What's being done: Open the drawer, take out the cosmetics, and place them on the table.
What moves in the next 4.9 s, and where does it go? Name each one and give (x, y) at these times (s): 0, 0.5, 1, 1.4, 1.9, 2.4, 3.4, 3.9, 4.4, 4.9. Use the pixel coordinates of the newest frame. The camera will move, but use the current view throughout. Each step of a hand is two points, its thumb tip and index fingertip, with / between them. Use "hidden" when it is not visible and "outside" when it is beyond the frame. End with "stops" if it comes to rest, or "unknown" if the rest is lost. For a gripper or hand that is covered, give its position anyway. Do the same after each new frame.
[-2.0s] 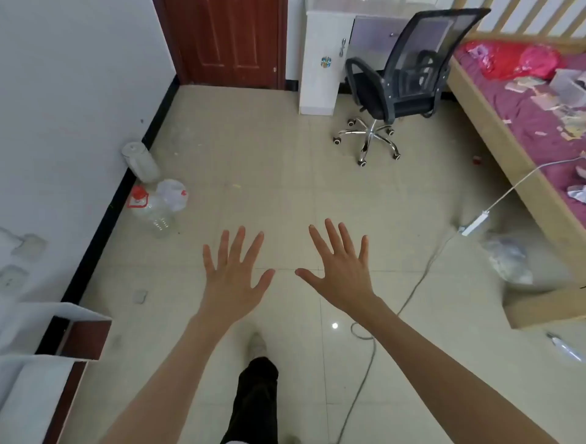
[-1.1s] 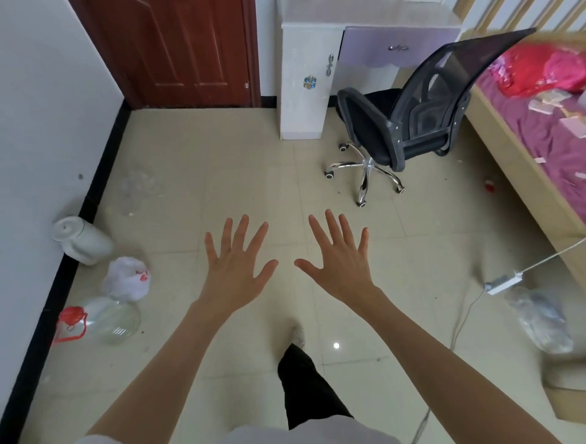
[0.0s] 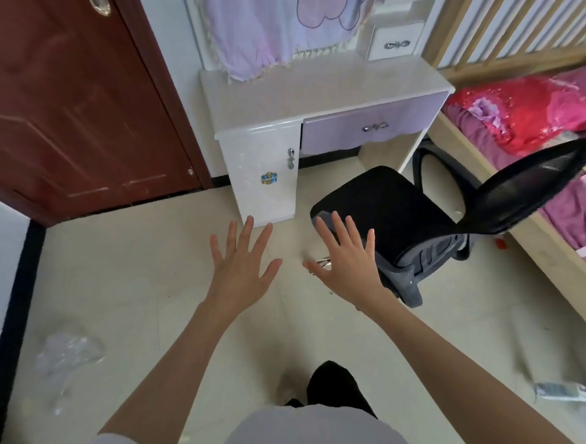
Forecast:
lavender-front drawer: (374, 125) (374, 125) (374, 125) (374, 125) (388, 108) (379, 115) (379, 113) (381, 110) (374, 81) (374, 81)
bunch of yellow and black makeup brushes: hidden hidden hidden hidden hidden (360, 88) (360, 88) (360, 88) (360, 88) (353, 127)
white oval bottle: hidden hidden hidden hidden hidden (363, 101) (363, 101) (363, 101) (363, 101) (362, 128)
left hand: (278, 257)/(266, 221) (299, 151)/(294, 128) (329, 109)/(329, 93) (340, 107)/(341, 100) (341, 107)/(343, 99) (341, 106)/(344, 98) (341, 107)/(344, 99) (341, 109)/(344, 99) (339, 140)/(345, 134) (338, 162)/(341, 161)
right hand: (303, 256)/(318, 213) (320, 148)/(335, 124) (347, 115)/(361, 105) (372, 121)/(369, 128) (380, 114)/(374, 121) (391, 121)/(380, 133) (383, 139)/(381, 144) (386, 143)/(384, 149) (387, 136)/(392, 135) (356, 145)/(370, 147)

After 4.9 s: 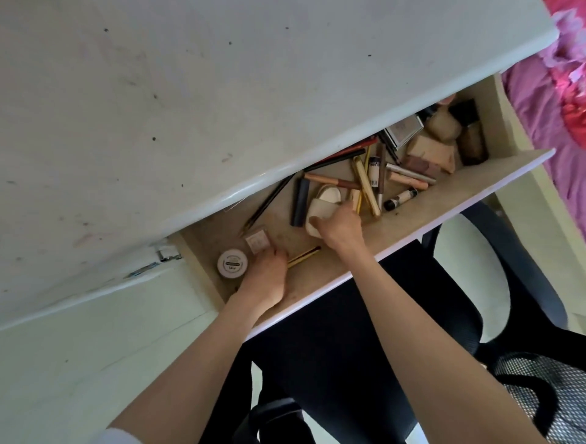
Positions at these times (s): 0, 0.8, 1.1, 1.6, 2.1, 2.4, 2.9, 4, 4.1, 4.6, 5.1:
bunch of yellow and black makeup brushes: (299, 259) (291, 265) (284, 272) (224, 153) outside stops
white oval bottle: (323, 211) (326, 216) (338, 218) (334, 145) (217, 6) outside outside outside stops
long black makeup brush: (269, 201) (269, 201) (269, 201) (269, 201) (269, 201) (269, 201) (269, 201) (269, 201) (269, 201) (275, 198) (281, 206)
navy rectangular tube: (299, 202) (299, 202) (299, 202) (299, 202) (299, 202) (299, 202) (299, 202) (299, 202) (299, 202) (303, 207) (314, 215)
left hand: (275, 269)/(281, 250) (282, 274)/(278, 274) (287, 280)/(280, 277) (248, 152)/(260, 143) outside (155, 55)/(144, 10) (156, 56)/(145, 15) (235, 279)/(246, 249) (246, 266)/(249, 233) (261, 239)/(248, 215) (270, 247)/(255, 238)
right hand: (311, 216)/(340, 204) (324, 212)/(336, 203) (337, 212)/(351, 200) (340, 143)/(344, 141) (233, 12)/(232, 22) outside outside (299, 241)/(305, 231) (295, 229)/(310, 221) (295, 218)/(306, 216) (304, 221)/(308, 219)

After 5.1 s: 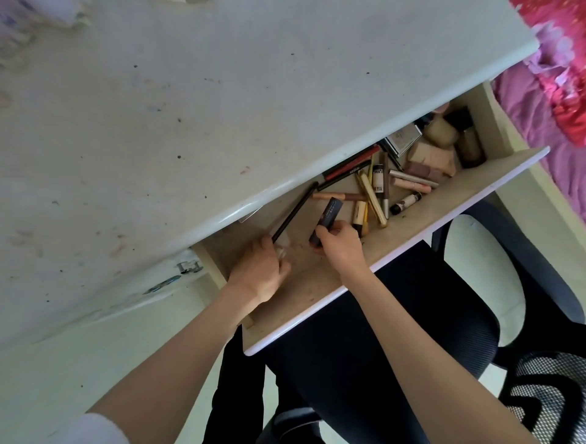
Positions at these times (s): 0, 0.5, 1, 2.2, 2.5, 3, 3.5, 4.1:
long black makeup brush: (294, 213) (246, 109) (113, 12) (143, 27) stops
small square compact: (279, 254) (239, 180) (157, 52) (155, 45) stops
navy rectangular tube: (326, 221) (334, 149) (197, 26) (172, 16) stops
round white jar: (252, 275) (252, 275) (252, 275) hidden hidden (275, 281) (292, 249) (146, 117)
gold mascara tube: (373, 198) (373, 198) (373, 198) (373, 198) (373, 182) (352, 193) (371, 179) (237, 75)
beige concealer with black cap: (358, 217) (358, 217) (358, 217) hidden hidden (344, 206) (362, 201) (230, 89)
yellow makeup brush: (366, 215) hidden hidden hidden hidden (360, 179) (356, 178) (223, 58)
left hand: (285, 254)/(270, 247) (244, 175)/(246, 181) (157, 49)/(98, 16) (254, 278)/(263, 265) (262, 278)/(265, 266) (267, 282)/(271, 268) (294, 242)/(294, 226) (134, 102)/(123, 99)
right hand: (316, 227)/(320, 225) (327, 159)/(325, 157) (218, 45)/(224, 18) (340, 225)/(345, 209) (364, 209)/(378, 197) (341, 216)/(345, 216) (344, 202)/(350, 202) (233, 103)/(245, 103)

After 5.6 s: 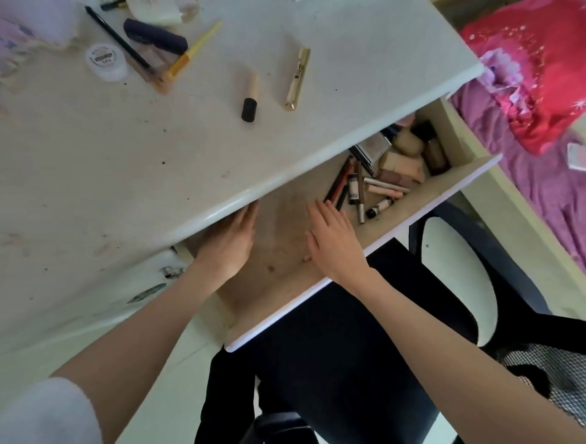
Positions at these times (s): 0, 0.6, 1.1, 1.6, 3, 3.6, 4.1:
gold mascara tube: (298, 79) (298, 79) (298, 79) (416, 107) outside (264, 3) (264, 3)
gray rectangular palette: hidden (271, 219) (286, 224) (267, 120) (209, 31) (200, 45) (200, 45)
left hand: (249, 231)/(252, 198) (278, 246)/(290, 218) (285, 240)/(280, 227) (273, 103)/(254, 90) (208, 75)/(210, 38) (243, 164)/(236, 138) (313, 227)/(319, 208)
right hand: (309, 228)/(310, 199) (313, 235)/(312, 210) (328, 215)/(334, 199) (396, 113)/(403, 115) (251, 37)/(255, 10) (290, 164)/(291, 131) (362, 208)/(362, 199)

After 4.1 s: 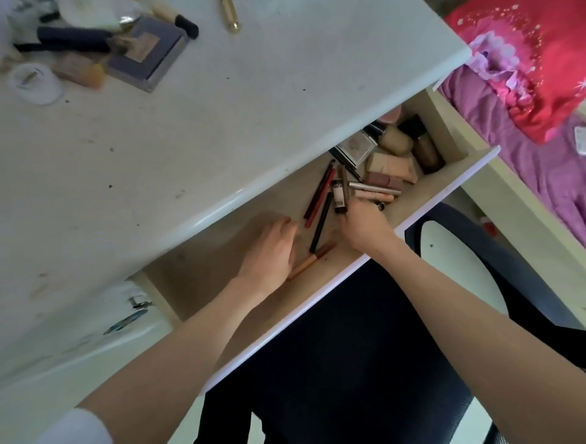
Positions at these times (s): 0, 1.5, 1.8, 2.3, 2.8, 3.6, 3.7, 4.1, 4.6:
bunch of red and black pencils: (320, 201) (226, 170) (94, 123) (65, 59) (75, 83) stops
brown tube with silver cap: (345, 185) (312, 172) (221, 122) (165, 34) (177, 54) stops
small labeled bottle with black cap: (339, 196) (320, 155) (233, 107) (179, 40) (199, 45) stops
bunch of pink tube, silver pen and small bottle: (373, 195) (373, 195) (373, 195) (373, 195) (373, 195) (373, 195) (373, 195) (373, 195) (355, 214)
left hand: (292, 241)/(299, 219) (240, 178)/(249, 173) (113, 112)/(119, 112) (76, 53)/(76, 41) (116, 125)/(77, 91) (154, 171)/(113, 136) (190, 197)/(157, 159) (316, 245)/(321, 231) (322, 251)/(313, 261)
right hand: (347, 215)/(347, 206) (299, 167)/(298, 170) (220, 125)/(218, 119) (185, 36)/(183, 25) (199, 120)/(202, 86) (254, 211)/(248, 183) (292, 216)/(286, 196) (368, 212)/(368, 194) (361, 212)/(362, 190)

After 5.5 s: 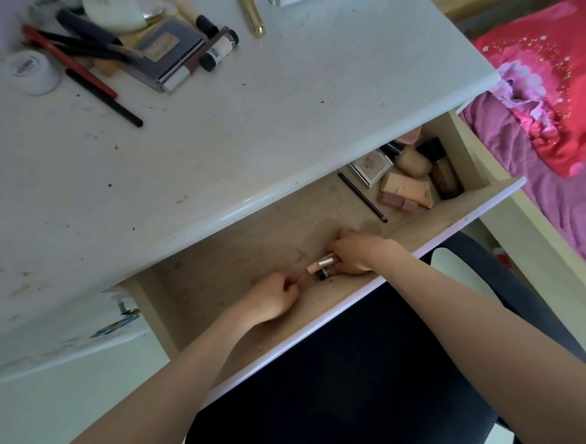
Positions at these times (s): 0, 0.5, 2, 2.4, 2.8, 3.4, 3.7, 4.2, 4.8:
brown tube with silver cap: (194, 61) (194, 61) (194, 61) (194, 61) (194, 61) (238, 75) (189, 53) stops
small labeled bottle with black cap: (219, 50) (219, 50) (219, 50) (219, 50) (219, 50) (258, 61) (211, 52) (216, 63) (216, 63)
peach and brown lip gloss tube: (299, 279) (268, 265) (68, 99) stops
bunch of pink tube, silver pen and small bottle: (323, 265) (316, 248) (125, 92) (135, 98) stops
left hand: (295, 282)/(298, 286) (268, 279)/(279, 257) (100, 135)/(95, 100) (108, 151)/(96, 114) (111, 173)/(95, 136) (119, 183)/(114, 149) (110, 174)/(105, 145) (111, 174)/(106, 147) (218, 236)/(228, 213)
right hand: (327, 268)/(329, 254) (315, 253)/(327, 258) (141, 127)/(155, 94) (182, 143)/(184, 135) (197, 159)/(228, 125) (248, 72)/(256, 75) (234, 70)/(223, 62) (238, 98)/(255, 65) (350, 219)/(352, 196)

